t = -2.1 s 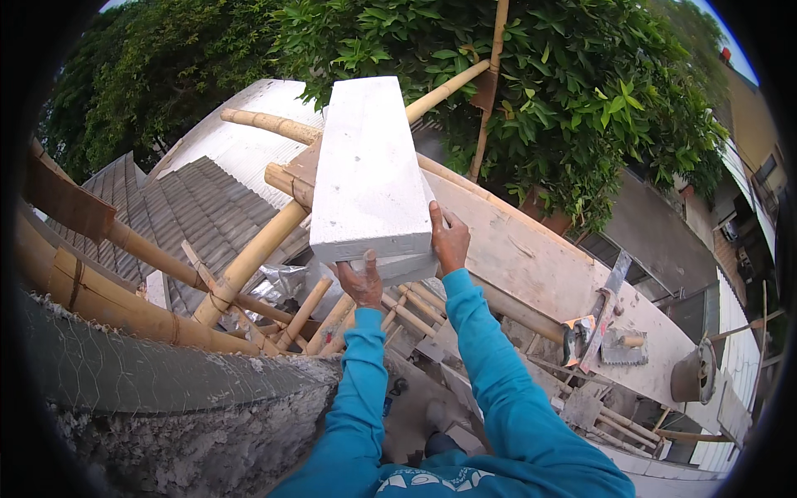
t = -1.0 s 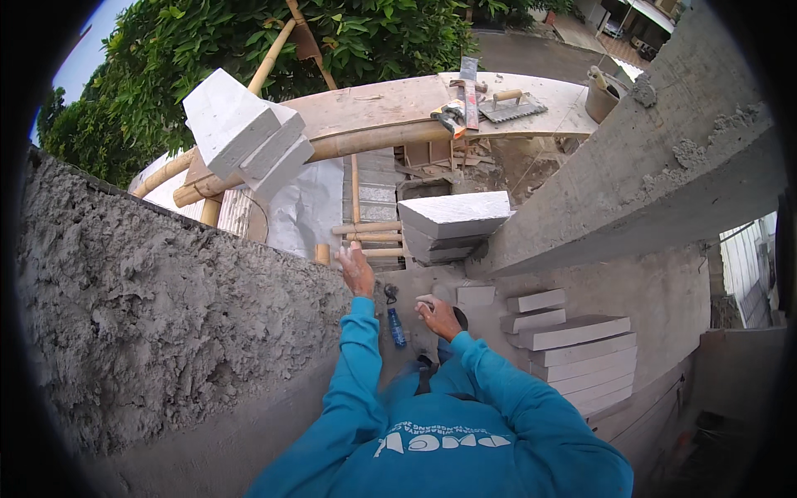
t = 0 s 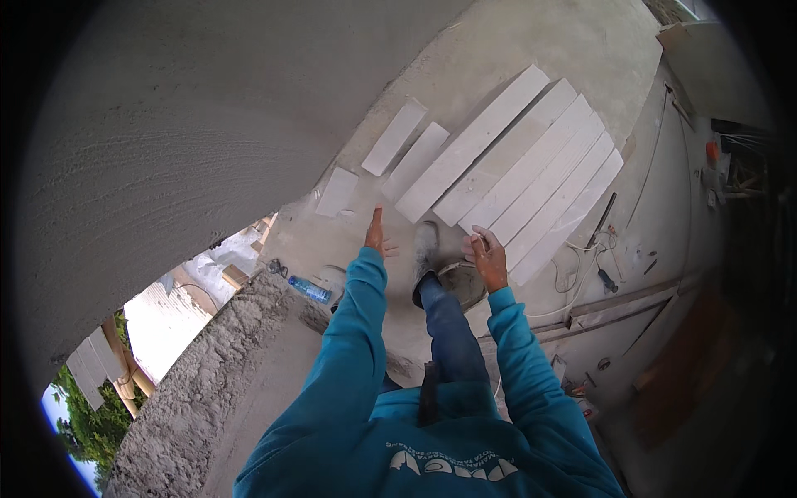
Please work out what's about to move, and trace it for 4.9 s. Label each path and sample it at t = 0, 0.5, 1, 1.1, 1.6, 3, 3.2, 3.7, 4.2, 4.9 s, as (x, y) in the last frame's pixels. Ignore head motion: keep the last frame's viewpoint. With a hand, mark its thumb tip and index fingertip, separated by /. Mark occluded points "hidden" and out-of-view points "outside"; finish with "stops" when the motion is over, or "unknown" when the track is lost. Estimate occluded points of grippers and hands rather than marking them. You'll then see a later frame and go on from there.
white concrete block: (473, 143) (475, 148) (421, 220) (418, 230) (360, 368) (75, 331) (68, 317) (75, 295) (67, 274) (65, 274)
left hand: (382, 207)/(376, 226) (403, 193)/(408, 200) (385, 284)/(375, 284) (383, 297)/(371, 298) (358, 446)/(355, 435) (166, 395)/(175, 367) (138, 376)/(150, 351) (94, 324)/(114, 329) (93, 302)/(112, 304) (99, 314)/(117, 306)
right hand: (472, 240)/(473, 232) (478, 240)/(480, 233) (453, 155)/(499, 163) (443, 172)/(484, 168) (377, 314)/(416, 278) (55, 303)/(40, 249) (52, 282)/(42, 233) (62, 243)/(67, 213) (78, 254)/(73, 219) (71, 264)/(66, 231)

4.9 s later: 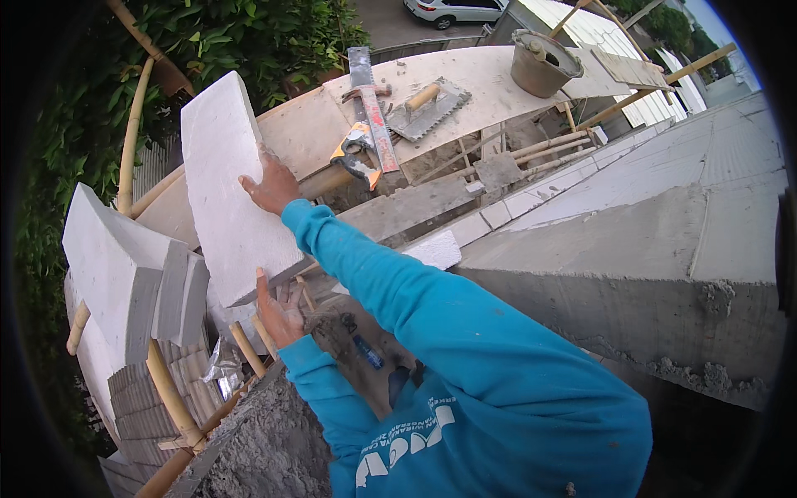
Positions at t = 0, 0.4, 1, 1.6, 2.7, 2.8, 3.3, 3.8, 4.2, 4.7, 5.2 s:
white concrete block: (554, 293) (554, 293) (554, 293) (554, 293) (497, 342) (490, 347) (428, 411) (416, 410) (368, 339) (308, 253) (251, 216)
left hand: (261, 274)/(262, 277) (268, 314)/(266, 305) (397, 358)/(380, 347) (500, 362)/(502, 331) (527, 384)/(525, 353) (525, 393)/(521, 363) (487, 477)/(467, 461) outside outside (383, 463)/(332, 425) (260, 353)/(255, 331)
right hand: (241, 183)/(261, 146) (343, 347)/(337, 322) (494, 377)/(493, 375) (501, 397)/(500, 393) (519, 341)/(505, 338) (515, 340)/(500, 335) (455, 380)/(437, 384) (415, 414)/(404, 413) (421, 399)/(382, 378) (352, 194)/(319, 179) (252, 132)/(248, 143)

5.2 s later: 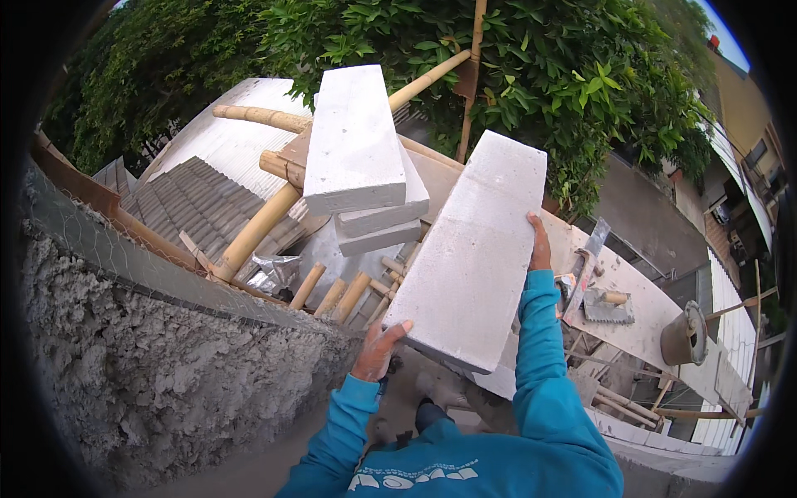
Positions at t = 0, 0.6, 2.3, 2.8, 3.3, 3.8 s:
white concrete block: (471, 249) (480, 212) (475, 213) hidden hidden hidden
left hand: (407, 324)/(408, 307) (428, 245)/(395, 254) (396, 412)/(396, 405) (378, 456)/(368, 438) outside outside/(485, 492)
right hand: (533, 213)/(518, 213) (530, 180)/(526, 187) outside/(432, 497) outside outside outside

